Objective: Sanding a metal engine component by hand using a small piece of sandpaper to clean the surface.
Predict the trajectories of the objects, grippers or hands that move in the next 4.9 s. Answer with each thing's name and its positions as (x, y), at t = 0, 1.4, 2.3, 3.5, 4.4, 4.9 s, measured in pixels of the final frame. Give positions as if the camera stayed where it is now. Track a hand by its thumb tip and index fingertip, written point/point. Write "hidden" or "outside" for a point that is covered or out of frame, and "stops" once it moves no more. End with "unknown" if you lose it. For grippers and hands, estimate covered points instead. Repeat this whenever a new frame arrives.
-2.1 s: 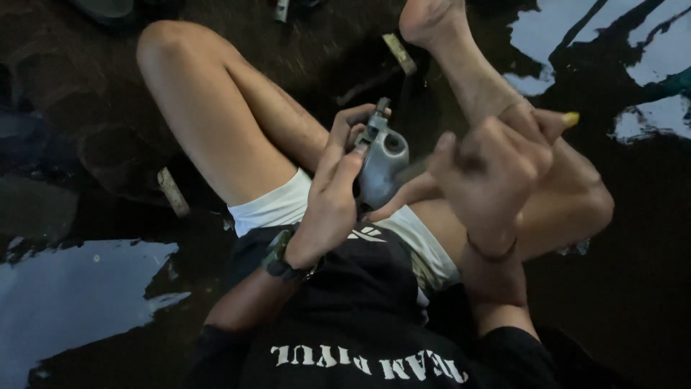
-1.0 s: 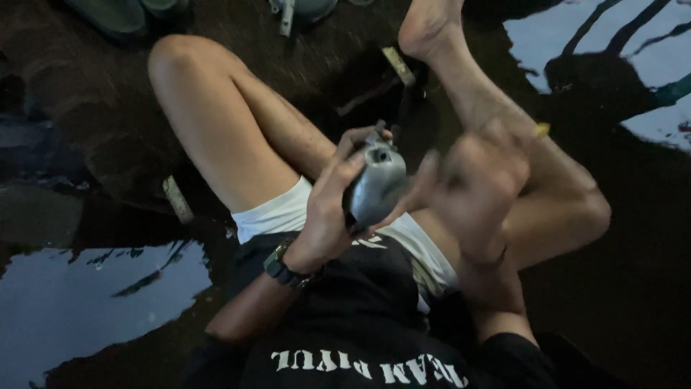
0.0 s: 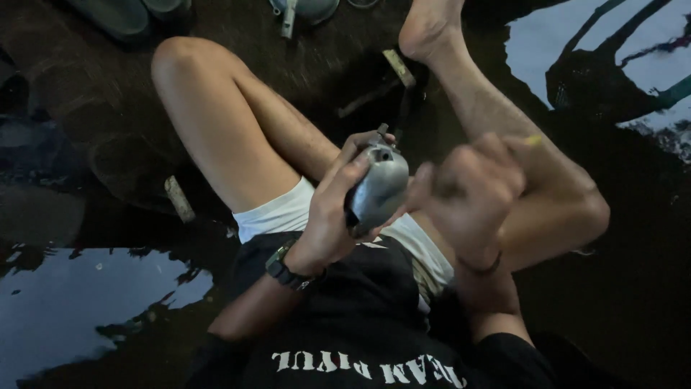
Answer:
silver metal engine part: (378, 185) (379, 186) (376, 189) (375, 194) (387, 196) (387, 194)
yellow-handled brush: (453, 182) (449, 190) (447, 195) (449, 190) (445, 201) (460, 183)
left hand: (367, 159)/(390, 145) (367, 154)/(388, 145) (365, 154)/(385, 145) (366, 155)/(393, 148) (381, 158)/(402, 147) (383, 161)/(401, 144)
right hand: (423, 166)/(438, 200) (397, 176)/(415, 211) (408, 176)/(428, 204) (422, 166)/(434, 197) (388, 202)/(427, 225) (405, 203)/(428, 217)

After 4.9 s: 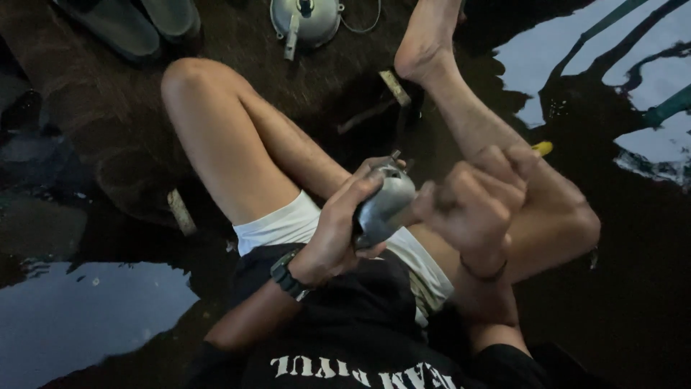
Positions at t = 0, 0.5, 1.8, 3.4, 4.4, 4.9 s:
yellow-handled brush: (453, 194) (445, 204) (444, 202) (454, 207) (439, 218) (454, 196)
left hand: (380, 174)/(398, 159) (378, 178)/(402, 170) (374, 168)/(396, 171) (380, 180)/(409, 178) (378, 171)/(402, 180) (377, 182)/(408, 174)
right hand: (401, 213)/(424, 227) (402, 211)/(427, 230) (404, 186)/(435, 214) (419, 200)/(437, 219) (437, 188)/(446, 205) (426, 182)/(439, 211)

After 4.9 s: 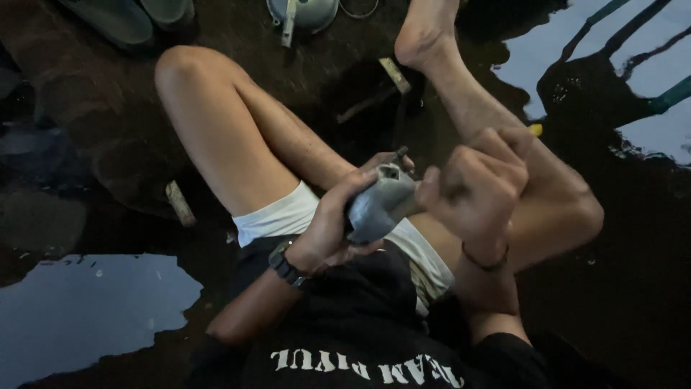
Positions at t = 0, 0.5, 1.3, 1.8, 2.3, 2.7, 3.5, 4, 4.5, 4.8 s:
silver metal engine part: (380, 203) (377, 202) (376, 204) (373, 198) (368, 189) (361, 180) (352, 170) (356, 158) (349, 155) (347, 151)
yellow-handled brush: (456, 185) (457, 182) (452, 186) (421, 207) (403, 217) (425, 188) (419, 179) (413, 188) (412, 185) (415, 182)
left hand: (377, 171)/(408, 163) (367, 175)/(405, 157) (368, 169)/(399, 163) (365, 159)/(391, 152) (359, 144)/(386, 154) (352, 142)/(373, 160) (336, 126)/(361, 146) (327, 121)/(354, 143) (323, 121)/(353, 148) (306, 113)/(354, 138)
right hand: (427, 170)/(441, 201) (401, 193)/(426, 226) (398, 190)/(425, 219) (385, 195)/(414, 214) (371, 213)/(406, 197) (397, 172)/(410, 206) (390, 164)/(411, 196) (395, 168)/(409, 198) (393, 163)/(407, 193) (400, 164)/(411, 194)

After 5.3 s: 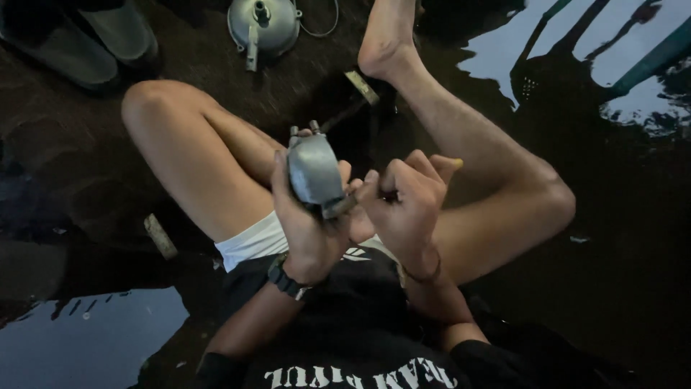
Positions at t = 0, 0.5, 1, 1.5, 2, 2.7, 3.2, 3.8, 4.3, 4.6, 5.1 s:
silver metal engine part: (314, 172) (308, 176) (321, 179) (292, 172) (293, 173) (298, 172) (293, 172) (293, 172) (286, 174) stops
yellow-handled brush: (387, 191) (378, 194) (381, 192) (369, 191) (362, 193) (362, 198) (350, 205) (349, 197) (342, 199) (347, 195) (353, 189)
left hand: (274, 151)/(315, 163) (272, 162)/(308, 181) (338, 188)/(311, 168) (309, 181)/(286, 162) (281, 164)/(284, 158) (273, 157)/(303, 170) (262, 153)/(294, 163) (261, 159)/(300, 171) (253, 161)/(288, 171) (255, 157)/(296, 169) (251, 155)/(288, 167)
right hand: (367, 175)/(379, 204) (358, 174)/(375, 205) (357, 171)/(374, 192) (358, 186)/(374, 184) (354, 195)/(374, 190) (361, 191)/(378, 187) (352, 193)/(371, 190) (349, 192)/(368, 188) (342, 195)/(354, 191) (348, 189)/(360, 189) (353, 186)/(363, 190)

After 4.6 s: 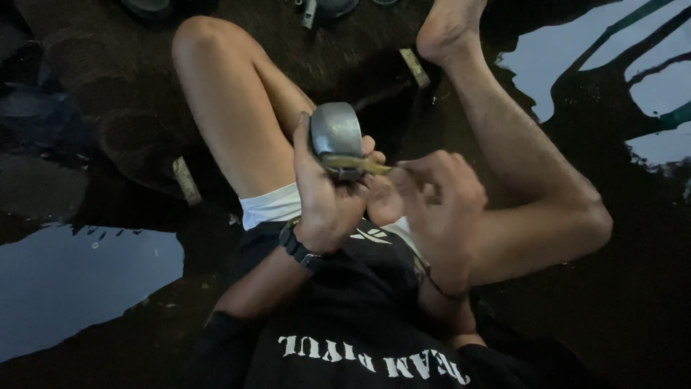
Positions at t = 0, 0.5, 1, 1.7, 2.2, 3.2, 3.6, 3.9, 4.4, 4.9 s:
silver metal engine part: (336, 137) (331, 138) (332, 134) (320, 125) (315, 121) (332, 126) (322, 119) (334, 123) (334, 121) (348, 129)
yellow-handled brush: (394, 172) (401, 167) (377, 171) (359, 167) (367, 168) (360, 169) (401, 179) (368, 169) (385, 183) (372, 185)
left hand: (307, 113)/(340, 135) (303, 110)/(333, 131) (305, 109)/(334, 127) (288, 99)/(318, 123) (282, 95)/(314, 117) (303, 95)/(339, 115) (293, 86)/(328, 109) (307, 91)/(337, 114) (306, 89)/(337, 95) (317, 101)/(355, 100)
right hand: (397, 165)/(408, 168) (402, 164)/(411, 169) (384, 167)/(388, 168) (374, 187)/(362, 158) (381, 193)/(372, 162) (385, 195)/(374, 158) (422, 201)/(410, 173) (388, 190)/(378, 159) (406, 205)/(393, 176) (398, 205)/(383, 174)

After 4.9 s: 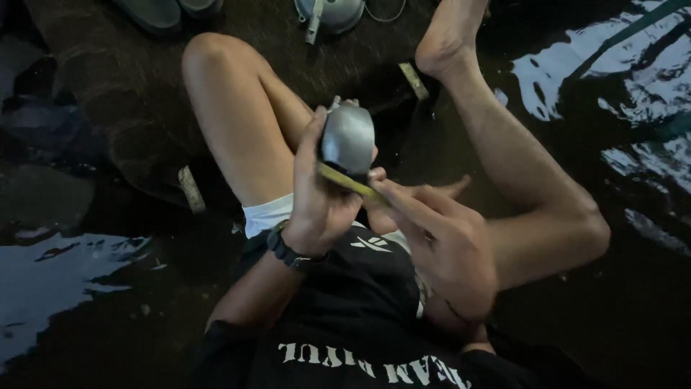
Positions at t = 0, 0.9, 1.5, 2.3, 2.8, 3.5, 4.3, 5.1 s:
silver metal engine part: (348, 140) (349, 134) (343, 128) (352, 146) (368, 150) (374, 163) (387, 180) (401, 196)
yellow-handled brush: (371, 193) (377, 158) (388, 186) (408, 148) (434, 129) (425, 170) (454, 169) (473, 184)
left hand: (318, 113)/(355, 113) (311, 102)/(329, 88) (314, 104)/(321, 86) (327, 111)/(337, 100) (348, 111)/(365, 104) (359, 125)/(384, 119) (381, 140)/(405, 141) (399, 153)/(428, 153)
right hand: (396, 213)/(381, 182) (395, 191)/(392, 160) (403, 207)/(397, 174) (427, 173)/(417, 145) (435, 121)/(450, 136) (412, 172)/(430, 169) (423, 176)/(453, 169) (471, 152)/(495, 172)

